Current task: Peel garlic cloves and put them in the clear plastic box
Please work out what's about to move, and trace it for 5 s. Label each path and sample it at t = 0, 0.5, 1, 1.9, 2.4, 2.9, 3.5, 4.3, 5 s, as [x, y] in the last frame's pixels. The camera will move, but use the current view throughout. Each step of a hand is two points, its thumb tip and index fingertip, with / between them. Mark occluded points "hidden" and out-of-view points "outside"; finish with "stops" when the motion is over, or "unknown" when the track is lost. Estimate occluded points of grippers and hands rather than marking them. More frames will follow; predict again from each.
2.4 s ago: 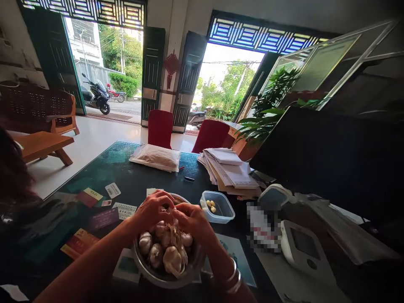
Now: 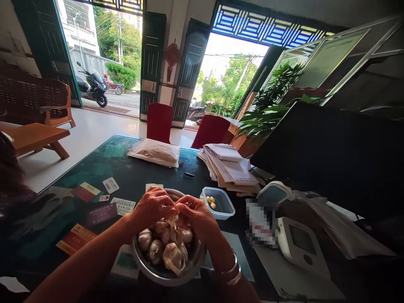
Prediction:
right hand: [179, 204]/[178, 207] [176, 210]/[177, 205] [174, 211]/[176, 208] [174, 209]/[174, 208] [174, 208]/[175, 204] [175, 208]/[172, 209] [173, 210]/[172, 206] [179, 201]/[177, 209] [177, 207]/[175, 211]

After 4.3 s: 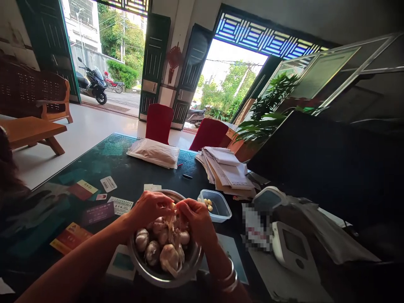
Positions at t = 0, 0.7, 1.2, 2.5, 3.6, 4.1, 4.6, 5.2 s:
right hand: [179, 202]/[176, 210] [176, 208]/[174, 211] [178, 206]/[176, 210] [173, 210]/[169, 210] [174, 209]/[171, 211] [182, 205]/[179, 210] [174, 207]/[171, 207] [180, 207]/[177, 211]

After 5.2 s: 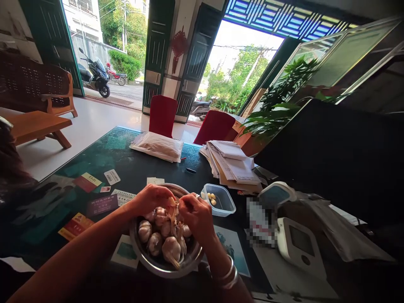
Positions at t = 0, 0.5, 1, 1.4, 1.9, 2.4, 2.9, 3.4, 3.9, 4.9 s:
small garlic clove: [174, 202] [170, 201] [179, 199] [217, 193] hidden hidden hidden hidden hidden hidden
garlic clove with papery skin: hidden hidden hidden hidden hidden [172, 205] [174, 203] [176, 202] [174, 200] [173, 197]
left hand: [172, 203]/[175, 202] [168, 203]/[169, 202] [165, 186]/[165, 190] [165, 186]/[164, 190] [164, 190]/[164, 191] [168, 204]/[170, 202] [172, 211]/[170, 209] [172, 202]/[171, 204] [170, 202]/[177, 197] [170, 199]/[168, 203]
right hand: [183, 201]/[180, 205] [172, 205]/[169, 199] [182, 202]/[179, 196] [218, 188]/[221, 182] [181, 202]/[176, 196] [179, 205]/[172, 204] [179, 205]/[174, 203] [175, 209]/[169, 194] [175, 206]/[172, 197] [174, 204]/[175, 193]

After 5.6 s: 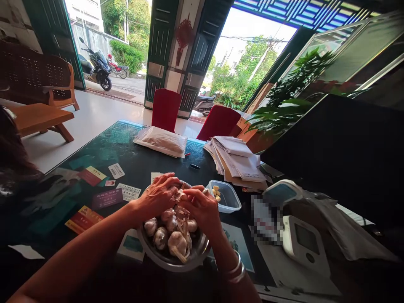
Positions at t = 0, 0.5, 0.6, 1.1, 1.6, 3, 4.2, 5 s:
left hand: [175, 198]/[178, 195] [175, 203]/[186, 201] [175, 205]/[182, 203] [174, 205]/[180, 205] [171, 199]/[178, 199] [181, 198]/[181, 200] [181, 201]/[184, 200] [177, 192]/[178, 190]
right hand: [180, 202]/[182, 195] [183, 205]/[184, 204] [183, 206]/[184, 205] [183, 208]/[185, 209] [192, 194]/[194, 194] [185, 200]/[181, 199] [185, 200]/[182, 203] [193, 193]/[189, 197]

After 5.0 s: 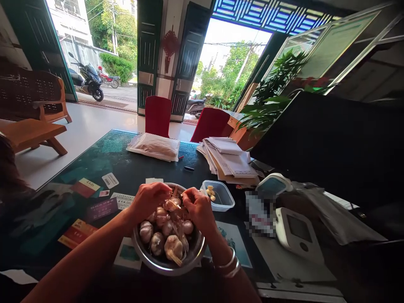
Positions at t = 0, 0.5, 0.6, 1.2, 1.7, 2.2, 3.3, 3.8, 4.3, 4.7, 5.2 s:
garlic clove with papery skin: [170, 194] [172, 196] [173, 198] [175, 202] [176, 202] [171, 195] [171, 196] [171, 200] stops
left hand: [169, 194]/[170, 192] [169, 195]/[172, 195] [169, 195]/[172, 196] [170, 200]/[175, 201] [170, 200]/[175, 202] [168, 193]/[171, 195] [170, 198]/[168, 201] [171, 201]/[170, 203] [170, 202]/[171, 207] [171, 204]/[171, 207] [173, 204]/[175, 200]
right hand: [185, 194]/[182, 198] [178, 197]/[172, 195] [177, 198]/[171, 196] [177, 201]/[174, 204] [180, 199]/[178, 203] [186, 195]/[183, 199] [178, 198]/[173, 195] [175, 200]/[171, 201] [175, 201]/[172, 205] [176, 201]/[173, 205] [178, 198]/[176, 203]

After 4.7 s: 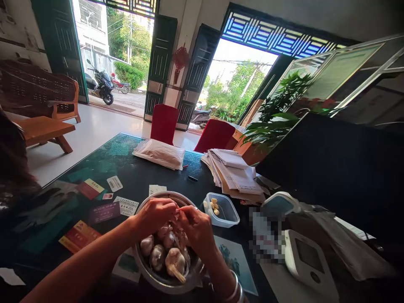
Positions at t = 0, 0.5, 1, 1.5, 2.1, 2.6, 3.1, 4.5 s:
left hand: [175, 214]/[175, 218] [178, 215]/[180, 211] [178, 216]/[184, 204] [179, 216]/[186, 204] [177, 215]/[183, 199] [175, 215]/[182, 201] [177, 215]/[183, 202] [176, 216]/[178, 211]
right hand: [181, 212]/[177, 216] [183, 209]/[181, 215] [184, 208]/[182, 215] [193, 204]/[190, 208] [184, 211]/[177, 209] [179, 213]/[174, 212] [182, 212]/[178, 219] [184, 213]/[176, 210]

